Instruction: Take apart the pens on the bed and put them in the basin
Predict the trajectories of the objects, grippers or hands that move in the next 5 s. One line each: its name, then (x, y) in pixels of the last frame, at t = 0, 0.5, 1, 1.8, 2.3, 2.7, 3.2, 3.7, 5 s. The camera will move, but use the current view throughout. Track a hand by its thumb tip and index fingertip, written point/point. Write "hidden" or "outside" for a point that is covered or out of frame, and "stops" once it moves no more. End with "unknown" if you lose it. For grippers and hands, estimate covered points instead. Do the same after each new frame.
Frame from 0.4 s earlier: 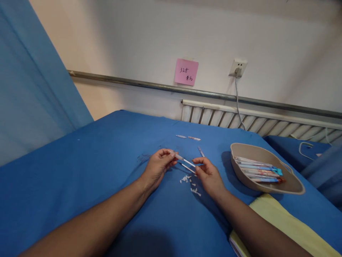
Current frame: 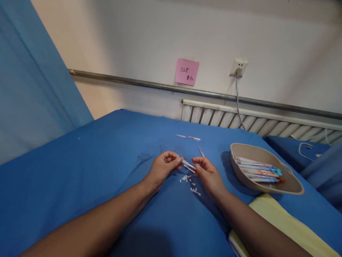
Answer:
pale pink pen front barrel: (181, 160) (184, 164) (189, 168) (181, 156) (178, 158) (178, 154) (176, 155) (180, 160) (181, 160)
pink patterned pen rear barrel: (201, 152) (201, 152) (201, 152) (201, 152) (200, 150) (203, 146) (202, 150) (196, 158) (192, 161)
white pen refill: (189, 164) (189, 167) (200, 169) (186, 146) (182, 145) (185, 147) (186, 153) hidden hidden
left hand: (184, 160)/(180, 159) (188, 164)/(184, 163) (189, 169)/(187, 167) (182, 161)/(184, 157) (180, 159)/(182, 155) (179, 158)/(179, 155) (178, 157)/(179, 156) (182, 162)/(183, 161) (182, 157)/(183, 158)
right hand: (195, 164)/(193, 162) (194, 167)/(189, 162) (209, 156)/(200, 154) (209, 151)/(209, 150) (202, 155)/(203, 153) (207, 149)/(206, 152) (209, 149)/(206, 150) (197, 158)/(197, 158) (193, 163)/(191, 163)

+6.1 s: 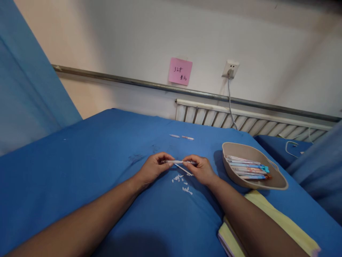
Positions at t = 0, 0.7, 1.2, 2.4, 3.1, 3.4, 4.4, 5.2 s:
white pen refill: (183, 169) (183, 169) (183, 169) (180, 164) (189, 154) (191, 161) (182, 166) (182, 167)
pale blue pen front barrel: (175, 136) (175, 136) (175, 136) (175, 136) (171, 138) (168, 164) (166, 157) (166, 157)
left hand: (175, 164)/(173, 162) (177, 168)/(176, 153) (178, 164)/(178, 157) (166, 141)/(168, 137) (171, 141)/(170, 141) (169, 162)/(167, 160) (163, 153)/(162, 158) (163, 153)/(162, 157)
right hand: (184, 164)/(182, 163) (183, 165)/(181, 163) (248, 163)/(247, 163) (188, 171)/(185, 169) (192, 162)/(190, 161) (192, 167)/(191, 167) (187, 173)/(186, 174) (187, 174)/(185, 174)

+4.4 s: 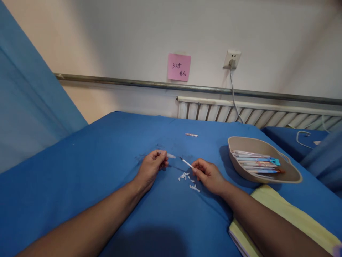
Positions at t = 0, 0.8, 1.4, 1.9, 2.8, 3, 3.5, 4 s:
white pen refill: (187, 163) (186, 164) (186, 164) (187, 164) (185, 165) (189, 168) (185, 152) (178, 145)
pale blue pen front barrel: (170, 156) (170, 156) (172, 157) (172, 157) (175, 162) (183, 169) (176, 158) (169, 153)
left hand: (167, 152)/(166, 156) (167, 152)/(166, 156) (169, 154)/(167, 158) (169, 154)/(168, 158) (175, 159)/(172, 161) (185, 171)/(183, 170) (176, 161)/(176, 160) (171, 157)/(171, 156)
right hand: (193, 170)/(191, 171) (193, 171)/(191, 172) (193, 170)/(192, 172) (194, 169)/(192, 170) (193, 169)/(190, 171) (192, 166)/(188, 164) (201, 142)/(199, 138) (190, 140)/(190, 140)

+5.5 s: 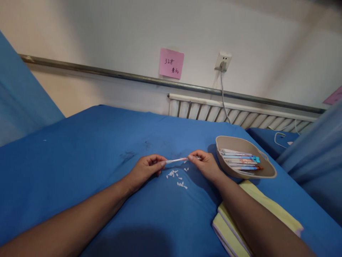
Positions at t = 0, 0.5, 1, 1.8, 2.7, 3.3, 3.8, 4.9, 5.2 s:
pale blue pen front barrel: (167, 162) (168, 165) (165, 166) (169, 166) (164, 165) (227, 139) hidden hidden hidden
white and red patterned pen rear barrel: (189, 158) (183, 166) (182, 167) (182, 167) (178, 166) (238, 141) hidden hidden hidden
left hand: (167, 164)/(168, 163) (168, 167)/(169, 166) (169, 169)/(169, 167) (167, 165)/(167, 164) (169, 170)/(169, 162) (164, 157)/(163, 153) (165, 156)/(164, 153) (165, 164)/(166, 163) (177, 125)/(177, 114)
right hand: (189, 157)/(189, 160) (180, 167)/(179, 167) (179, 169)/(178, 169) (179, 168)/(177, 169) (178, 168)/(176, 167) (238, 143)/(235, 144) unknown

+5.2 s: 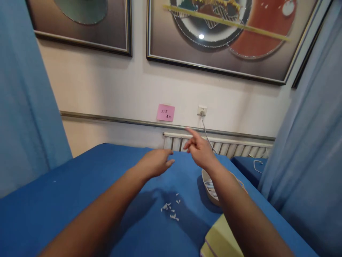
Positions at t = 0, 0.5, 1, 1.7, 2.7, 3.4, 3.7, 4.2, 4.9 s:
beige plastic basin: (214, 188) (214, 188) (214, 188) (214, 188) (214, 188) (214, 188) (214, 188) (208, 173) (171, 171)
bunch of pastel pens: (211, 188) (211, 188) (211, 188) (211, 188) (211, 188) (211, 188) (211, 188) (205, 176) (171, 171)
folded yellow towel: (220, 239) (220, 239) (220, 239) (220, 239) (238, 244) outside (236, 247) stops
pile of small white pieces: (170, 210) (170, 210) (170, 210) (170, 210) hidden (182, 207) (178, 208) (172, 211) (172, 211)
left hand: (173, 164)/(173, 155) (160, 153)/(140, 134) (161, 152)/(144, 135) (166, 155)/(153, 137) (186, 209)/(189, 205) (184, 213)/(189, 201) (186, 219)/(191, 206) (174, 187)/(174, 183) (162, 178)/(164, 177)
right hand: (193, 149)/(188, 132) (212, 155)/(239, 145) (207, 154)/(223, 140) (205, 154)/(221, 139) outside/(223, 248) (226, 250)/(230, 254) (224, 197)/(221, 207) (207, 188)/(204, 189) (172, 187)/(167, 194)

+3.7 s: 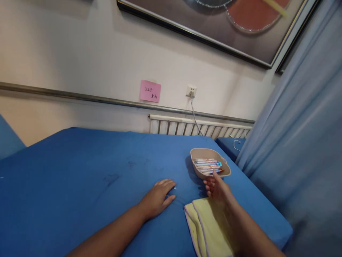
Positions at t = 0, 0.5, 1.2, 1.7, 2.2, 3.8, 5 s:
beige plastic basin: (210, 163) (195, 154) (157, 154) (163, 155) (165, 152) (215, 165) (213, 167)
bunch of pastel pens: (208, 166) (194, 157) (157, 155) (157, 162) (157, 173) hidden (163, 179)
left hand: (175, 198)/(179, 185) (162, 171)/(162, 166) (148, 163)/(150, 162) (147, 165)/(149, 159) (147, 163)/(148, 155) (199, 157)/(196, 153) (164, 192)/(169, 190)
right hand: (209, 174)/(206, 183) (194, 168)/(191, 169) (160, 171)/(154, 178) (165, 165)/(164, 160) (161, 166)/(163, 161) unknown

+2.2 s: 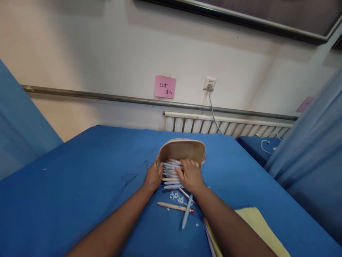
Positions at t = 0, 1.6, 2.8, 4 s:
beige plastic basin: (182, 153) (239, 171) (237, 173) (237, 173)
bunch of pastel pens: (173, 176) hidden (178, 181) (178, 189)
left hand: (162, 163)/(163, 155) (221, 161)/(216, 155) (181, 199)/(187, 197) (171, 163)/(173, 161)

